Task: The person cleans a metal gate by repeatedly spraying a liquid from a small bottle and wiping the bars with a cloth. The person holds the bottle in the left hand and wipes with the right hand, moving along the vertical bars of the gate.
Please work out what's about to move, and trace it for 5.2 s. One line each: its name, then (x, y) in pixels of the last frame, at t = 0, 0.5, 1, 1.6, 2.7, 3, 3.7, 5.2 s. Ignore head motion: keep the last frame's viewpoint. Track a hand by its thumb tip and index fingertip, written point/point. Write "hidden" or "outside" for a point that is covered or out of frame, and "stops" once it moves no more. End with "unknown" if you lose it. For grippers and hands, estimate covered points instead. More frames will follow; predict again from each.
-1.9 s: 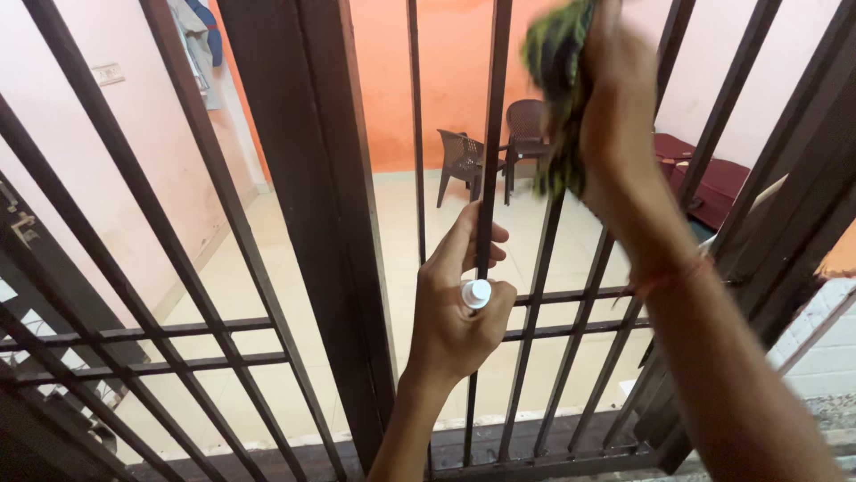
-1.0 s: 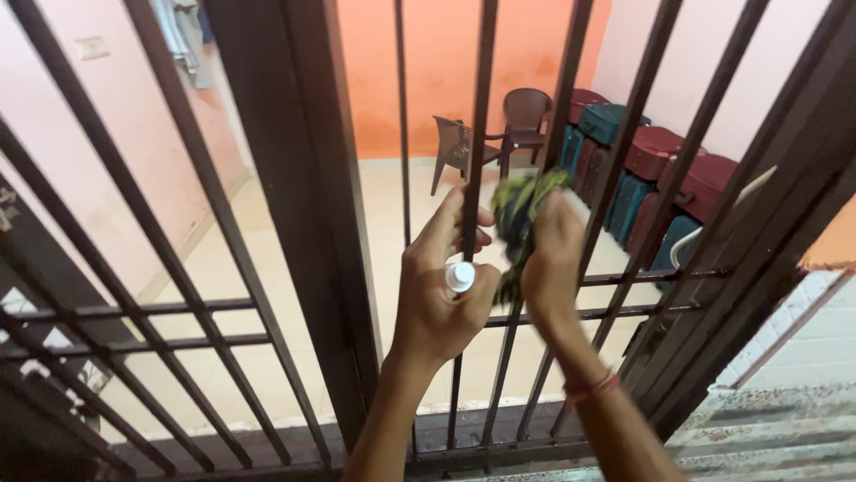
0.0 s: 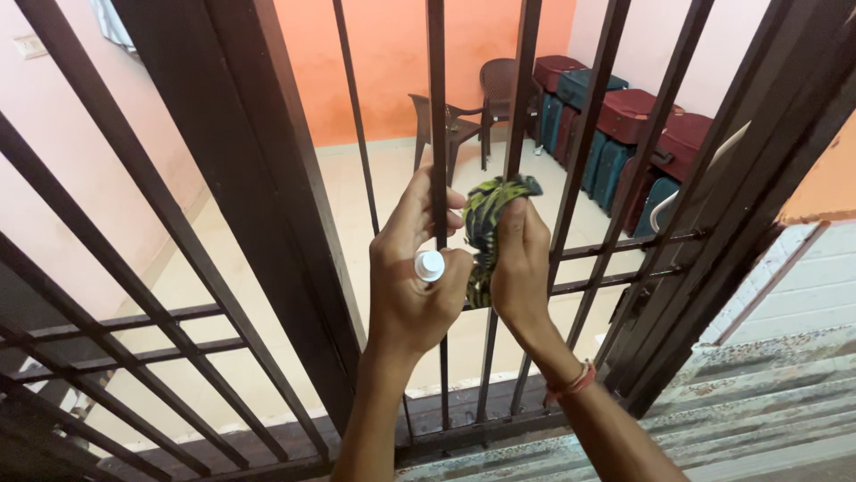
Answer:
small clear spray bottle with white nozzle: (428, 268) (424, 268) (428, 279) (426, 287) stops
green and black patterned cloth: (490, 230) (518, 49) (503, 134) (505, 79) (502, 55) (501, 43) (487, 220) (495, 90)
left hand: (456, 254)/(454, 168) (451, 253)/(445, 160) (453, 267)/(438, 157) (452, 283)/(433, 163) (452, 291)/(428, 171) stops
right hand: (518, 191)/(483, 210) outside (531, 97)/(488, 117) (548, 8)/(508, 63) outside/(517, 31) outside/(507, 7) (517, 191)/(482, 209) (544, 9)/(523, 72)

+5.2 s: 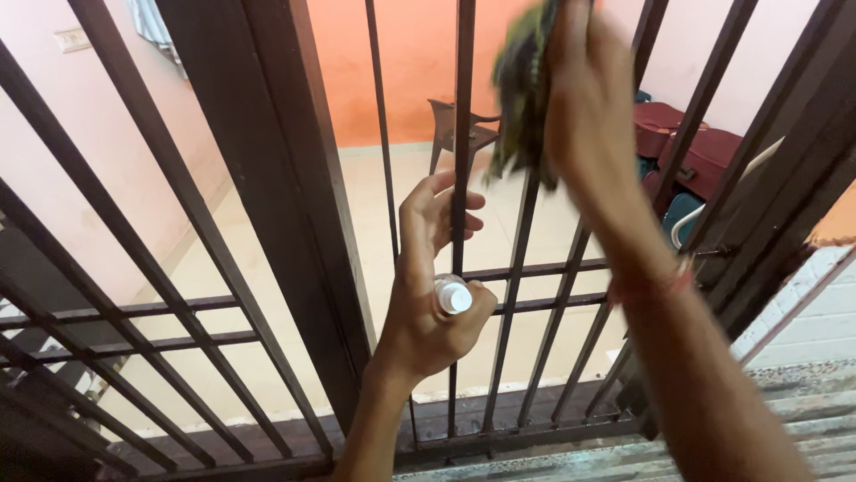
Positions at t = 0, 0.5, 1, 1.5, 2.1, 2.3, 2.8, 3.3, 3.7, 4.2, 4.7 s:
green and black patterned cloth: (523, 96) (526, 134) (513, 207) (524, 60) (512, 228) (531, 103) (528, 114) (508, 240) (533, 25) (511, 232) (514, 172)
right hand: (576, 16)/(552, 79) (562, 85)/(528, 112) (541, 167)/(512, 196) outside/(530, 38) (540, 192)/(503, 207) (578, 27)/(525, 77) (566, 65)/(515, 106) (534, 207)/(499, 215) outside (537, 197)/(501, 204) (545, 124)/(517, 150)

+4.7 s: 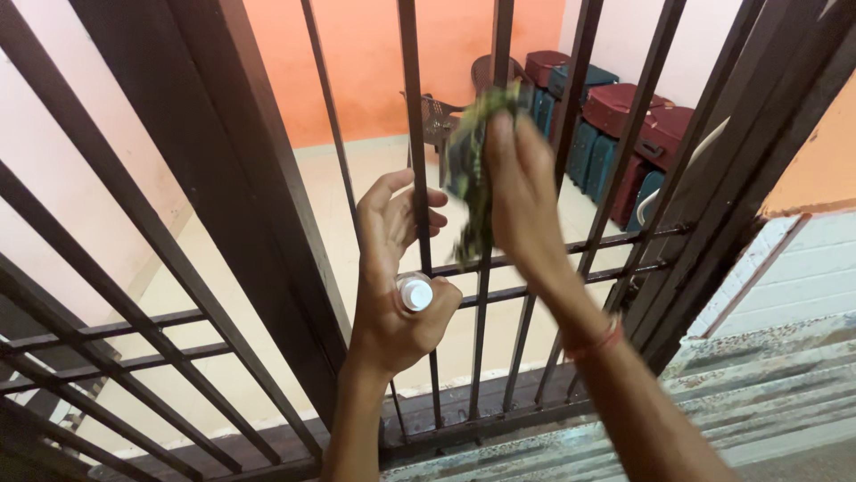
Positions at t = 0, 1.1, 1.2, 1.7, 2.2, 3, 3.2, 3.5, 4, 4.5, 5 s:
small clear spray bottle with white nozzle: (413, 292) (410, 296) (408, 296) (407, 298) (401, 302) (402, 298) (403, 300) (400, 299) stops
green and black patterned cloth: (475, 167) (475, 215) (476, 156) (475, 134) (466, 230) (470, 170) (469, 222) (468, 226) (467, 34) (468, 199) (470, 148)
left hand: (437, 287)/(409, 176) (437, 289)/(409, 179) (433, 290)/(408, 179) (433, 296)/(401, 180) (432, 301)/(397, 180) (429, 298)/(397, 178) (434, 299)/(398, 179) (432, 299)/(395, 178) (426, 299)/(400, 179) stops
right hand: (501, 119)/(477, 145) (501, 175)/(470, 194) (502, 104)/(473, 134) (501, 93)/(467, 131) (494, 195)/(458, 201) (494, 121)/(469, 161) (494, 187)/(463, 207) (494, 193)/(460, 201) outside (492, 168)/(457, 181) (497, 109)/(464, 121)

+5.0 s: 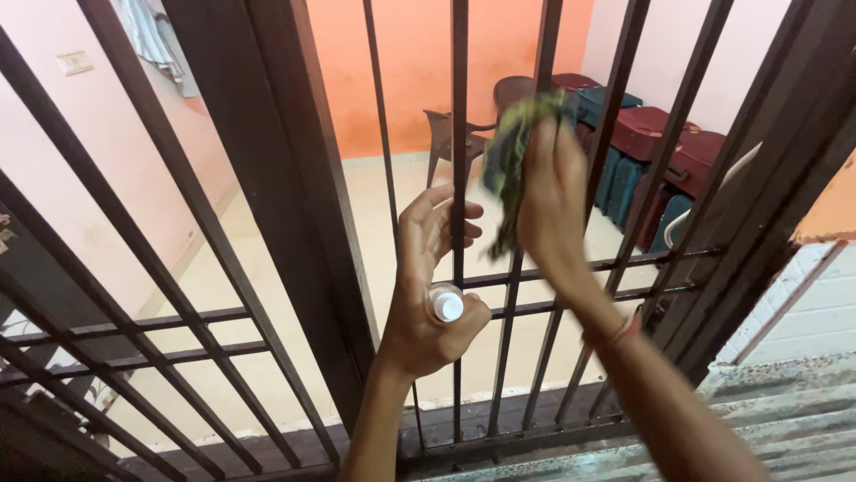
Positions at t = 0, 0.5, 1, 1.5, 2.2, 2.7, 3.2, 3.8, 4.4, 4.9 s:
small clear spray bottle with white nozzle: (444, 303) (450, 305) (450, 304) (442, 306) (421, 357) (461, 407) (476, 391) (530, 396) (522, 389) (536, 394)
green and black patterned cloth: (516, 163) (514, 140) (506, 234) (511, 76) (579, 255) (491, 364) (458, 329) (466, 379) (475, 378) (476, 371)
left hand: (471, 306)/(449, 188) (475, 307)/(449, 191) (477, 305)/(449, 188) (468, 307)/(443, 189) (431, 340)/(453, 306) (459, 363)/(494, 339) (453, 315)/(438, 294) (518, 357)/(526, 346) (534, 377)/(512, 358) (536, 369)/(523, 364)
right hand: (546, 129)/(510, 139) (548, 100)/(515, 124) (537, 200)/(500, 210) (564, 11)/(546, 26) (610, 278)/(580, 293) (496, 355)/(494, 339) (456, 421)/(484, 360) (559, 393)/(544, 324) (528, 374)/(536, 337) (556, 374)/(549, 325)

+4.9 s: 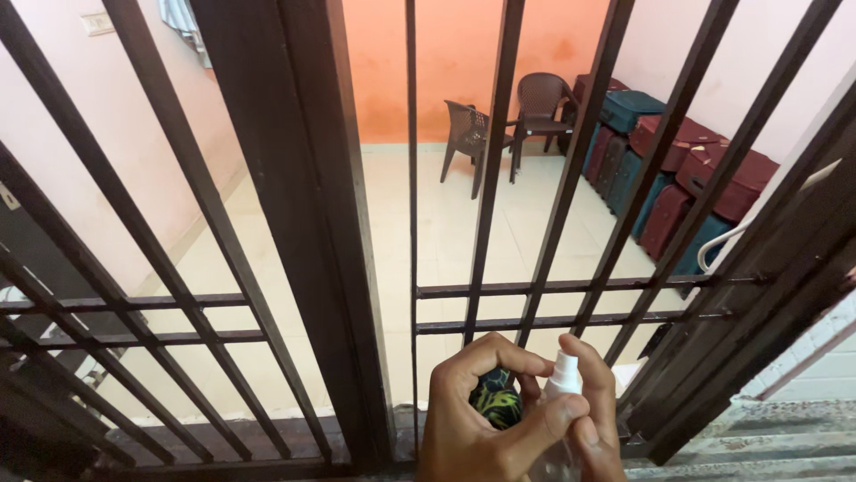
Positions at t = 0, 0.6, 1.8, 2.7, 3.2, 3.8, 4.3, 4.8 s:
small clear spray bottle with white nozzle: (558, 426) (594, 360) (662, 255) (638, 314) (744, 201) (816, 93) (808, 130) (566, 390)
green and black patterned cloth: (496, 399) (390, 350) (396, 360) (396, 362) (397, 360) (398, 363) (397, 362) hidden
left hand: (569, 407)/(550, 396) (482, 272)/(466, 253) (470, 289)/(467, 280) (470, 292)/(466, 277) (474, 291)/(469, 279) (474, 291)/(467, 279) (473, 293)/(467, 280) (482, 338)/(478, 296)
right hand: (580, 404)/(572, 344) (598, 328)/(633, 293) (671, 205)/(733, 166) (646, 275)/(700, 248) (755, 140)/(850, 96) outside (811, 66)/outside (558, 360)/(600, 314)

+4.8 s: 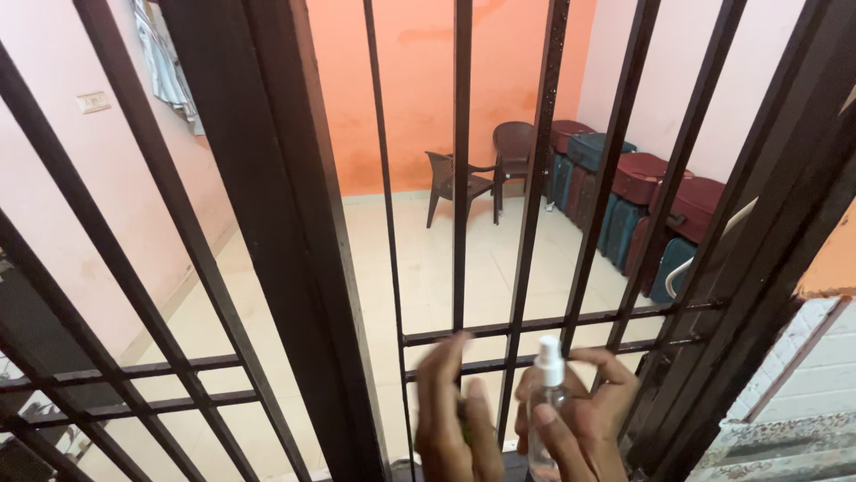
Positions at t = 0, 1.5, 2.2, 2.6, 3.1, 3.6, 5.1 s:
small clear spray bottle with white nozzle: (548, 422) (464, 381) (466, 376) (470, 370) stops
green and black patterned cloth: hidden (533, 456) (525, 279) (518, 304) (505, 286) (531, 114) (522, 166)
left hand: (465, 377)/(460, 337) (451, 369)/(454, 347) (482, 346)/(470, 342) (492, 347)/(474, 341) stops
right hand: (538, 393)/(572, 346) (562, 449)/(559, 408) (529, 296)/(541, 291) (539, 309)/(534, 316) (522, 280)/(500, 276) (566, 36)/(528, 72) (536, 156)/(511, 177)

